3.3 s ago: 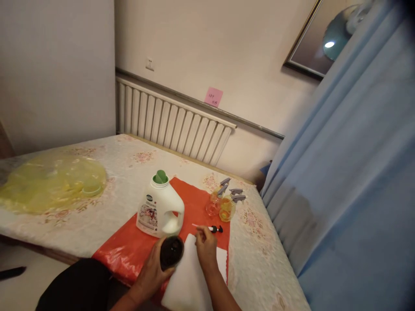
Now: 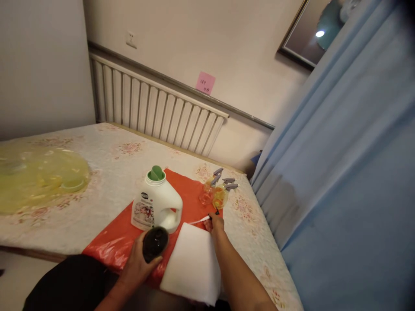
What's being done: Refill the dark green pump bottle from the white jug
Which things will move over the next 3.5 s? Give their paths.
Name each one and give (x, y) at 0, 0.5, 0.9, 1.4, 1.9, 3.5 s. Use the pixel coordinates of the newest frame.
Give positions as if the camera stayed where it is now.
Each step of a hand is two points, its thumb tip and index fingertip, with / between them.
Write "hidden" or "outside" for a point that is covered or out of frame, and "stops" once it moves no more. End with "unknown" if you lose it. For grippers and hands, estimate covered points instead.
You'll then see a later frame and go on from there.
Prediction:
dark green pump bottle: (155, 244) (156, 242) (155, 242) (155, 243) (155, 242) (212, 208)
black pump head with white tube: (209, 218) (210, 222) (210, 221) (210, 220) (216, 216) (233, 188)
left hand: (159, 252)/(148, 230) (160, 250)/(149, 230) (160, 251)/(149, 229) (160, 251)/(149, 229) (161, 248)/(149, 229) (210, 216)/(207, 202)

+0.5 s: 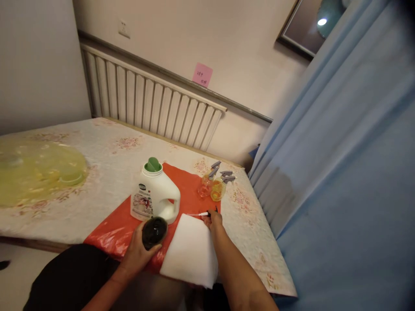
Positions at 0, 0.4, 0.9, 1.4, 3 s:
dark green pump bottle: (154, 232) (154, 232) (154, 233) (154, 232) (209, 200)
black pump head with white tube: (207, 213) (208, 212) (208, 211) (213, 207) (229, 179)
left hand: (158, 240)/(147, 221) (159, 240)/(147, 221) (159, 240)/(148, 220) (160, 238)/(148, 220) (207, 207)/(205, 195)

